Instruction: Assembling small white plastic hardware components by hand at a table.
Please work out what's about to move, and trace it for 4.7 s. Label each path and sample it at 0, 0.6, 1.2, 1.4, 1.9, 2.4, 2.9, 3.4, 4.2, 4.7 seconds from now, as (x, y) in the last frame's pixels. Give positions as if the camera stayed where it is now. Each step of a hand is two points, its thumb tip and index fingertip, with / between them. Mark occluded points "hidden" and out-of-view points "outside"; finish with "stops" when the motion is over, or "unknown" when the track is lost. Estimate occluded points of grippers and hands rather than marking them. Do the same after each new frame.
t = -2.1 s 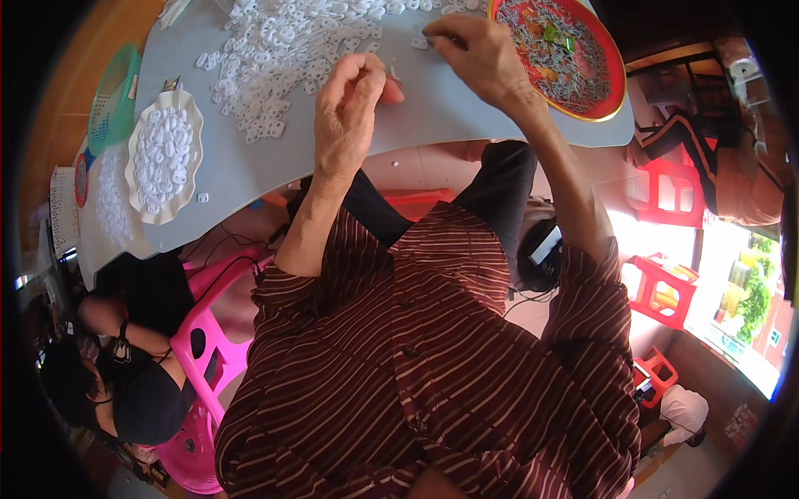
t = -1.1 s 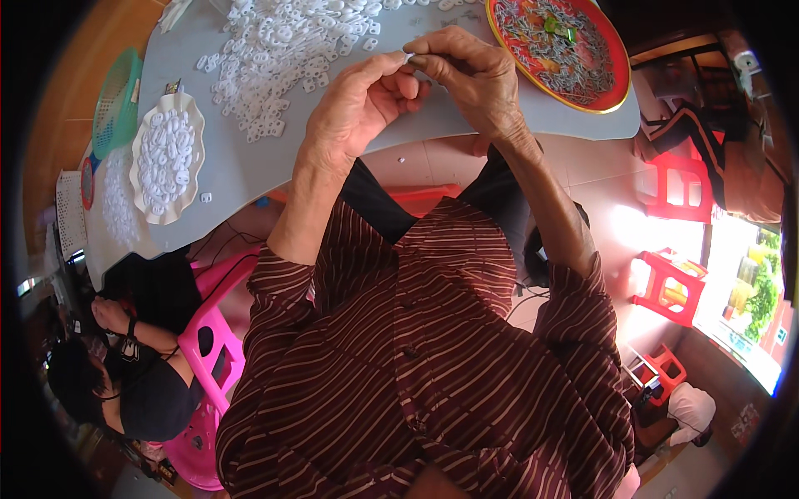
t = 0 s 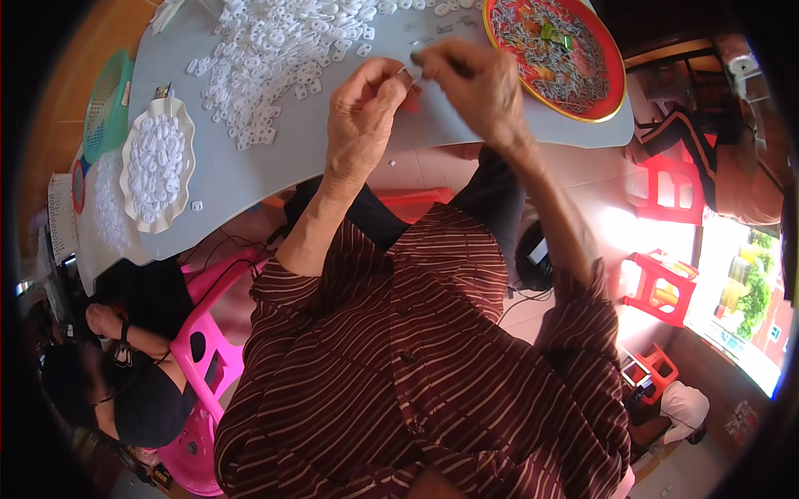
white plastic square-ended shell: (407, 75) (411, 77) (409, 72) (410, 74) (409, 76) (404, 73) (418, 83) (419, 85) (424, 91) (426, 87)
small metal spring clip: hidden hidden hidden hidden hidden (413, 49) (427, 83) (427, 87) (431, 91) hidden
left hand: (407, 75)/(413, 77) (412, 81)/(416, 87) (411, 74)/(415, 83) (408, 77)/(415, 81) (412, 78)/(416, 85) (403, 75)/(410, 83) (411, 82)/(416, 88) (417, 85)/(418, 91) (420, 89)/(422, 97) (431, 92)/(433, 94)
right hand: (428, 57)/(432, 55) (438, 20)/(443, 22) (437, 42)/(443, 39) (441, 51)/(449, 48) outside/(411, 3) (426, 51)/(420, 43) (436, 79)/(431, 60) (437, 83)/(435, 64) (441, 87)/(438, 70) (434, 85)/(436, 85)

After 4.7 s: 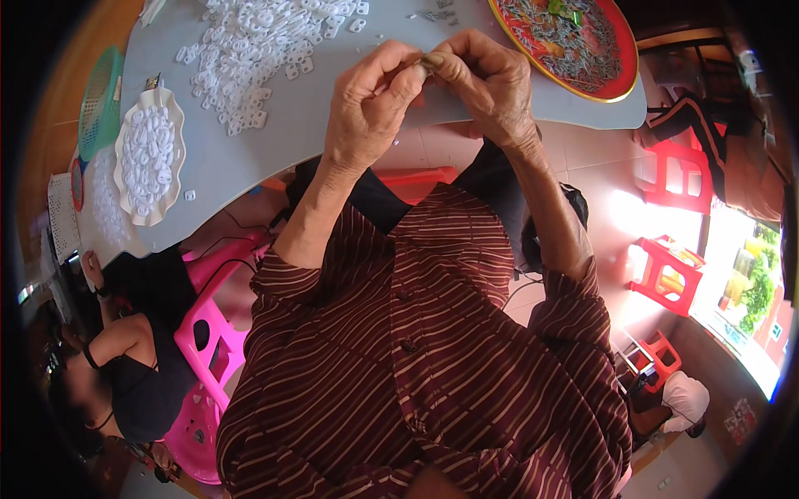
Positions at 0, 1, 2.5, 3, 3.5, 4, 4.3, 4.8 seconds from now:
white plastic square-ended shell: (421, 62) (420, 53) hidden (414, 50) (418, 48) (421, 46) (425, 53) (427, 58)
white plastic rounded cover: hidden hidden (406, 31) (415, 28) (425, 35) (422, 35) (426, 42) (428, 48)
left hand: (426, 68)/(429, 69) (407, 60)/(414, 61) (394, 26)/(405, 21) (402, 23)/(408, 19) (415, 34)/(412, 33) (409, 31)/(409, 32) (417, 35)/(411, 39) (417, 40)/(406, 50)
right hand: (429, 60)/(432, 60) (429, 52)/(428, 51) (429, 50)/(428, 34) (424, 53)/(431, 25) (430, 50)/(436, 26) (423, 62)/(434, 26) (414, 66)/(426, 35) (410, 72)/(417, 44)

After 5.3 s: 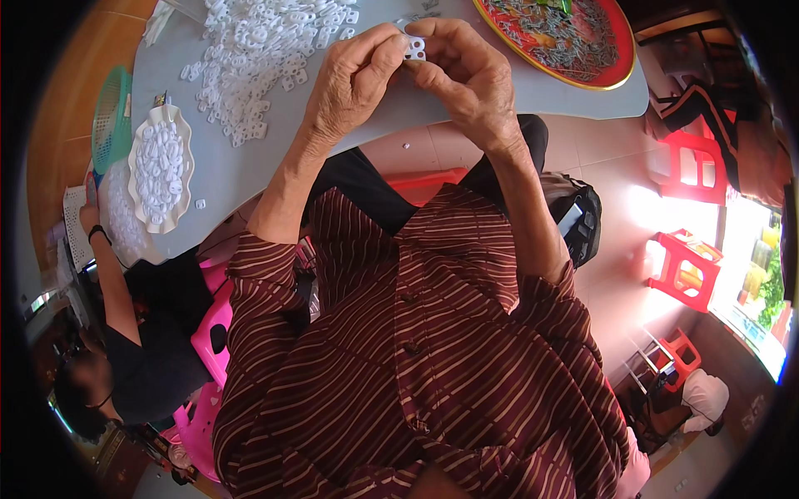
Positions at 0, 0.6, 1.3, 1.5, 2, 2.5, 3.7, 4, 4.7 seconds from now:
left hand: (403, 39)/(398, 48) (402, 41)/(401, 45) (405, 43)/(402, 49) (403, 41)/(400, 48) (400, 41)/(395, 52) (399, 46)/(398, 55) (402, 48)/(395, 61) (400, 44)/(397, 58) (392, 53)/(395, 67)
right hand: (413, 68)/(413, 34) (410, 72)/(411, 37) (412, 72)/(416, 39) (414, 70)/(417, 38) (406, 71)/(409, 40) (400, 74)/(413, 53) (405, 71)/(423, 60) (408, 67)/(416, 52) outside

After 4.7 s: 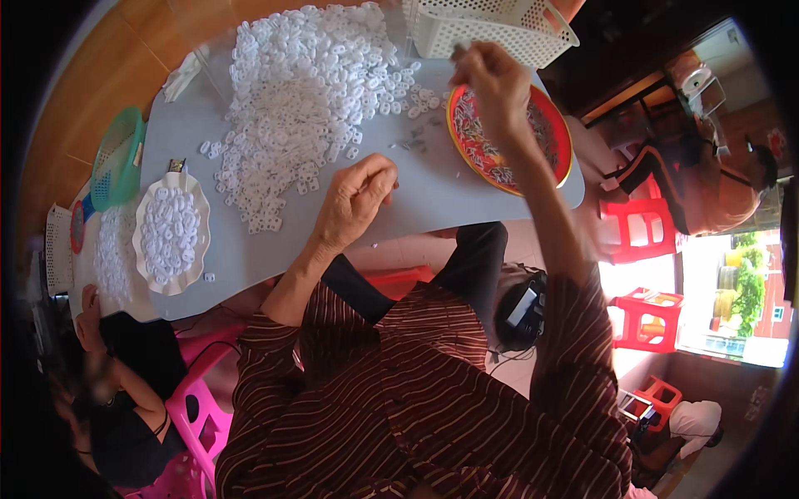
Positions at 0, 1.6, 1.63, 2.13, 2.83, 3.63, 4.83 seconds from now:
white plastic square-ended shell: hidden (378, 139) (374, 138) (381, 153) (384, 154) (369, 147) (397, 163)
small metal spring clip: hidden hidden hidden hidden hidden (381, 143) (400, 157)
left hand: (390, 171)/(390, 181) (374, 145)/(383, 147) (374, 146)/(383, 148) (369, 147)/(384, 150) (377, 151)/(389, 157) (364, 143)/(374, 146) (391, 160)/(394, 168)
right hand: (464, 56)/(457, 58) (391, 134)/(385, 127) (389, 138)/(383, 131) (396, 152)/(389, 144) (377, 120)/(378, 111) (392, 146)/(388, 138) (406, 152)/(407, 142)

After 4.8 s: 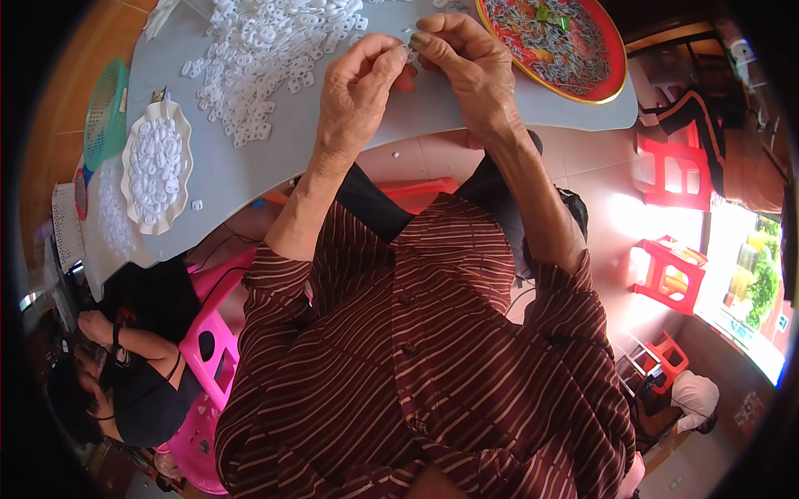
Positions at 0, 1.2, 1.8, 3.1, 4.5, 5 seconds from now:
left hand: (402, 49)/(407, 60) (411, 55)/(414, 62) (410, 59)/(416, 62) (332, 16)/(338, 6) (365, 41)/(375, 24) (383, 36)/(385, 23)
right hand: (421, 40)/(422, 29) (426, 45)/(431, 28) (420, 44)/(419, 52) (418, 47)/(419, 50) (413, 52)/(413, 51) (427, 42)/(424, 39)

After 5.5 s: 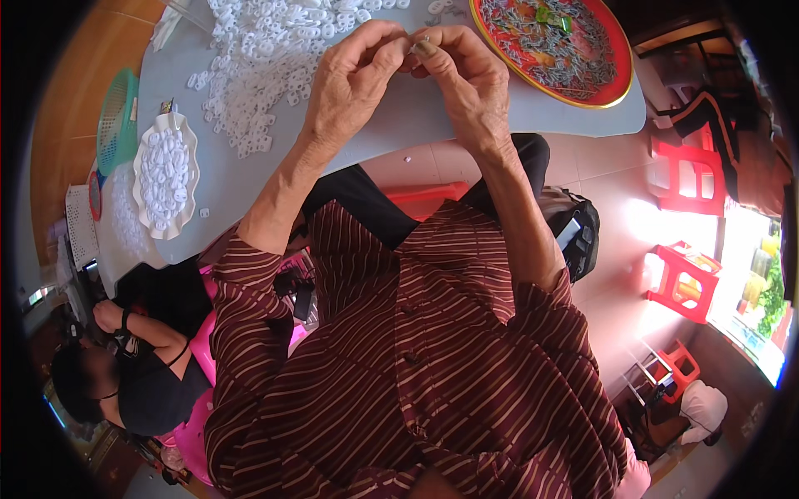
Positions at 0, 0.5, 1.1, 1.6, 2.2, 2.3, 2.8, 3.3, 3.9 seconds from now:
white plastic rounded cover: hidden (393, 33) (397, 38) (399, 40) (403, 46) (401, 47) (410, 46) stops
left hand: (397, 49)/(405, 37) (383, 34)/(389, 20) (383, 29)/(389, 6) (381, 35)/(396, 13) (388, 41)/(406, 13) (387, 44)/(407, 15) (395, 46)/(402, 27) (399, 45)/(403, 45) (402, 41)/(400, 43)
right hand: (425, 46)/(419, 45) (417, 51)/(418, 37) (409, 62)/(415, 37) (408, 64)/(416, 35) (410, 67)/(414, 33) (408, 69)/(413, 34) (412, 66)/(418, 37) (413, 63)/(421, 35) (418, 60)/(429, 33)

